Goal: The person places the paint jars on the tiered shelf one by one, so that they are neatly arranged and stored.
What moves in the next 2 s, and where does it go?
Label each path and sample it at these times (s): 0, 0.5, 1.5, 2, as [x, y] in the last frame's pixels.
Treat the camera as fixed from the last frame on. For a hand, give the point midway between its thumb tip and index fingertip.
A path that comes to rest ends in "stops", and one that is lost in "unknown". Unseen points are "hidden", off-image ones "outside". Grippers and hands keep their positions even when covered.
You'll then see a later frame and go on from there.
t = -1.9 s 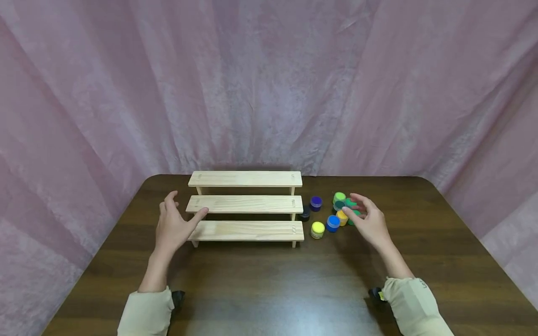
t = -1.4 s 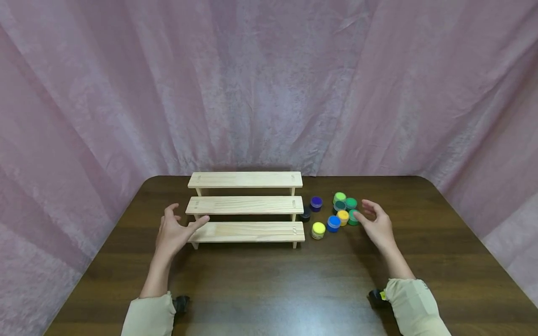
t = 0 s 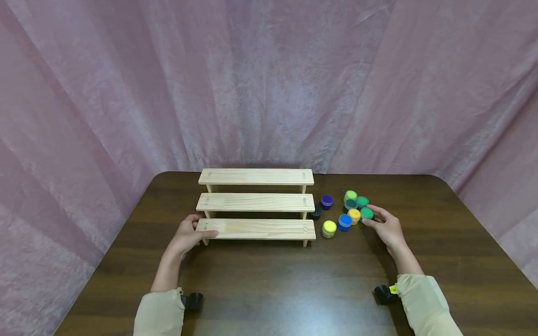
green paint jar: [367, 216] [369, 207] [346, 182] [330, 176]
right hand: [361, 211] [365, 203] [343, 177] [326, 172]

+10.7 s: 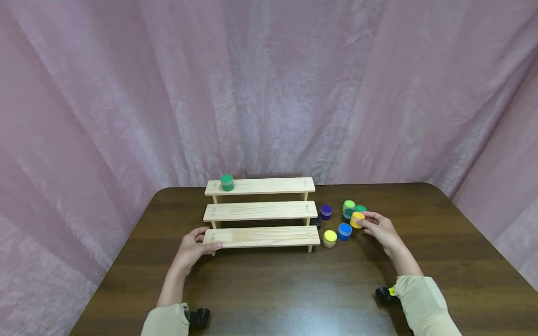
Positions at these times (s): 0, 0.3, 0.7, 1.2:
orange-yellow paint jar: [357, 219] [358, 213] [353, 205] [346, 194]
right hand: [354, 216] [355, 208] [352, 200] [344, 190]

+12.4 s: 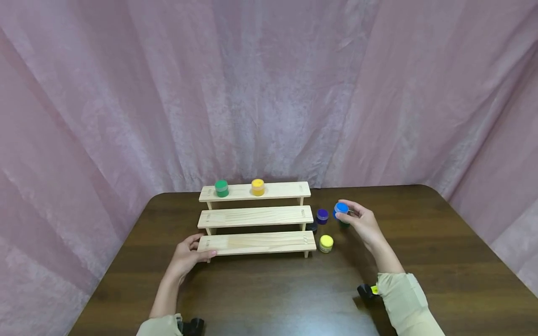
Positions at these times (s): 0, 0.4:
blue paint jar: [341, 210] [331, 197]
right hand: [335, 206] [324, 193]

